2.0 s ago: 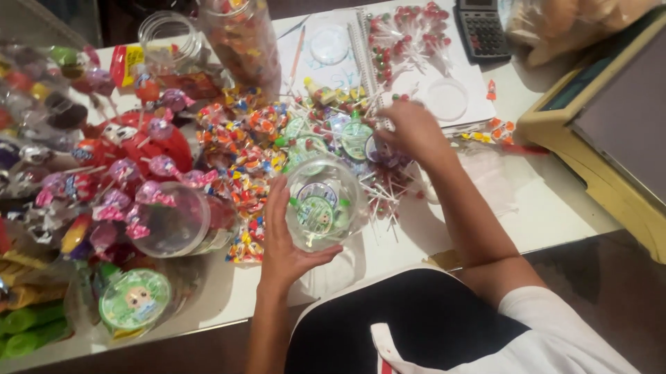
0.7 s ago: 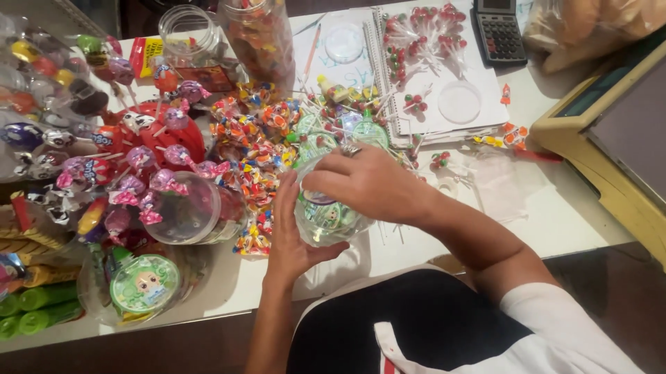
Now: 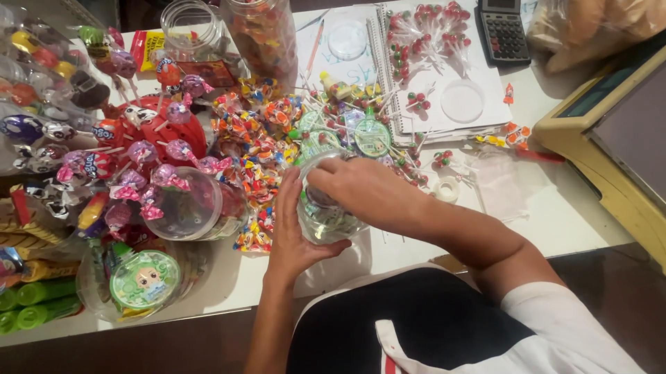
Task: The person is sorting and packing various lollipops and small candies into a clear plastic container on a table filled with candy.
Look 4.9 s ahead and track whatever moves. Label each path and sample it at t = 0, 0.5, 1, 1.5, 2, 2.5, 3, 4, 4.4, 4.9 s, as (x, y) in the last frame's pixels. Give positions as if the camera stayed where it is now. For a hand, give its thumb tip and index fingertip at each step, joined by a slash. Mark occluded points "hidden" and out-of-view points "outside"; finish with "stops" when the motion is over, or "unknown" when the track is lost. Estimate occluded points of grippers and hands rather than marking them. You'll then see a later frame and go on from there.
round green candy pouch: (371, 137) (371, 137) (371, 137) (394, 129) (331, 175) (336, 198) (345, 191) stops
right hand: (327, 187)/(314, 180) (371, 134)/(368, 123) (377, 154)/(375, 141) (412, 119)/(411, 112) (340, 173)/(320, 176) (327, 201)/(339, 196) (360, 167)/(359, 161) (354, 147)/(340, 118) (356, 138)/(344, 113) (351, 144)/(352, 108)

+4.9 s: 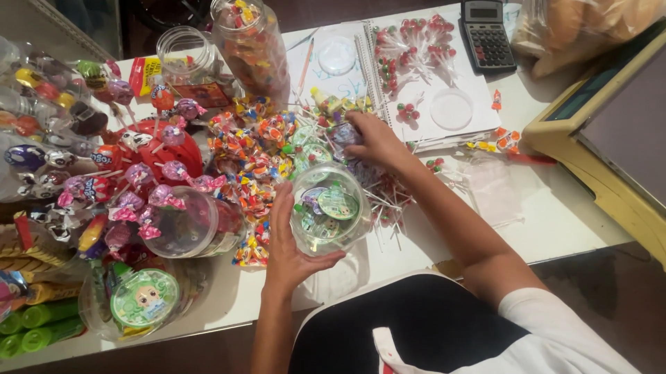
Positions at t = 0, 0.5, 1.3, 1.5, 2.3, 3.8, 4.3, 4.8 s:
round purple candy pouch: (348, 136) (358, 124) (325, 224) (338, 228) stops
round purple candy pouch: hidden (342, 151) (342, 151) (342, 151) (357, 132) hidden hidden (307, 208)
right hand: (343, 155)/(343, 121) (366, 128)/(375, 95) (318, 202)/(306, 213) (332, 123)/(319, 119) (358, 135)/(355, 127) (313, 201)/(319, 209) (304, 204)/(315, 213) (322, 227)/(328, 228)

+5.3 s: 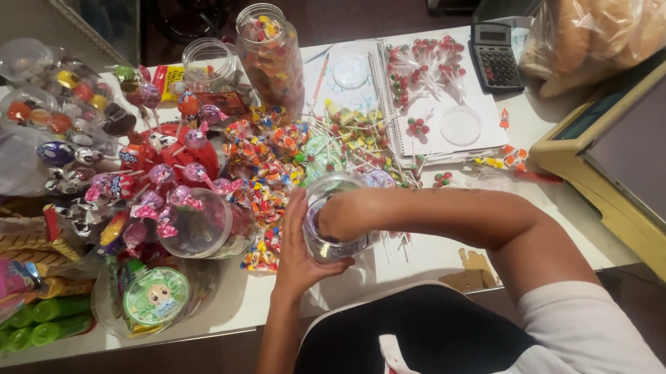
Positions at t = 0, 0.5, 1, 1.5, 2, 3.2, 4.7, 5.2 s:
round purple candy pouch: (378, 180) (379, 179) (380, 178) (389, 176) (347, 213) (337, 207) (343, 198) (343, 198)
round green candy pouch: (156, 296) (156, 296) (156, 296) (156, 296) (156, 296) (156, 296) hidden (320, 247)
right hand: (332, 228)/(341, 229) (327, 218)/(320, 227) (385, 184)/(377, 173) (396, 173)/(391, 167) (359, 196)/(350, 204) (357, 215)/(346, 208) (411, 226)/(408, 215) (354, 247)/(347, 227)

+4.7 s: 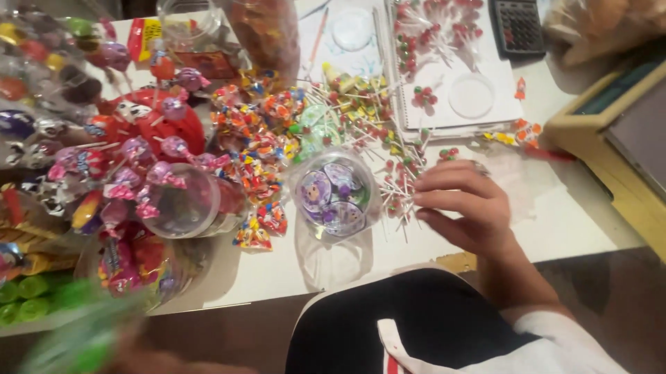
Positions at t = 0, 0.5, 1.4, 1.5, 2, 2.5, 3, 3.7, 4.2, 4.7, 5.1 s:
round green candy pouch: hidden (312, 234) (343, 215) (347, 196) (341, 210) (356, 220) (348, 237) stops
round green candy pouch: hidden (313, 225) (289, 220) (272, 218) (248, 231) (249, 231) (265, 225) (334, 191) (339, 215) (345, 225) (344, 231)
right hand: (413, 212)/(411, 201) (350, 236)/(342, 216) (363, 213)/(353, 198) (368, 190)/(355, 175) (343, 190)/(335, 196) (338, 191)/(340, 199) (324, 206)/(302, 182) (338, 197)/(352, 187) (341, 207)/(337, 203) (330, 212)/(334, 218) (345, 212)/(353, 225)

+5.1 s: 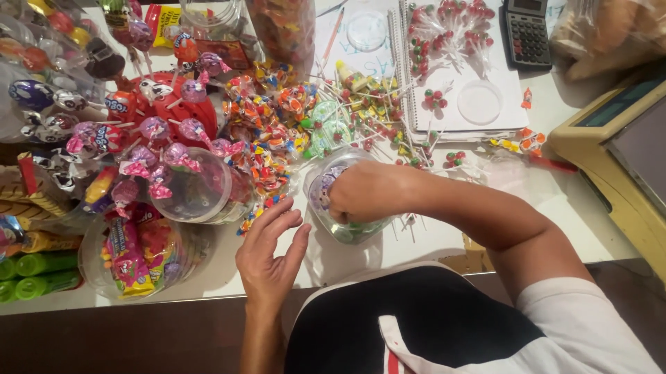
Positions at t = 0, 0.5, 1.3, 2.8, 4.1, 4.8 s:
round green candy pouch: (328, 116) (328, 116) (329, 116) (371, 195) (364, 183) (364, 183)
left hand: (306, 226)/(298, 215) (325, 227)/(314, 204) (348, 236)/(336, 215) (350, 234)/(338, 206) (345, 251)/(322, 224) (354, 248)/(332, 226)
right hand: (353, 206)/(361, 219) (360, 210)/(343, 221) (336, 118)/(329, 115) (364, 191)/(350, 177) (354, 123)/(353, 122) (333, 134)/(340, 133)

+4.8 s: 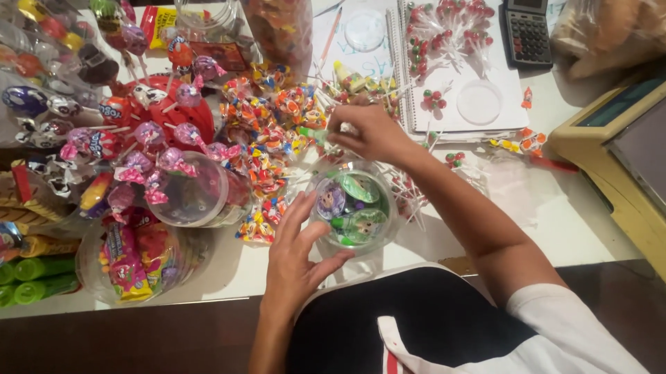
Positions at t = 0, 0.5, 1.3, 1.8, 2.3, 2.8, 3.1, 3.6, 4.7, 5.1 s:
round green candy pouch: (331, 140) (373, 123) (348, 194) (343, 196) (344, 196) (343, 195) (341, 196) (341, 194) (333, 185) (333, 185)
left hand: (351, 252)/(328, 230) (361, 244)/(337, 213) (360, 243)/(337, 210) (360, 246)/(337, 213) (360, 244)/(338, 212) (362, 246)/(330, 206) (364, 255)/(325, 202) (365, 255)/(326, 200) (276, 229)/(264, 217) (279, 234)/(249, 220)
right hand: (330, 137)/(337, 135) (377, 134)/(375, 79) (350, 202)/(349, 207) (361, 193)/(355, 202) (351, 194)/(346, 203) (350, 194)/(351, 206) (354, 222)/(352, 214) (353, 222)/(347, 216) (392, 198)/(383, 171) (392, 199)/(384, 171)

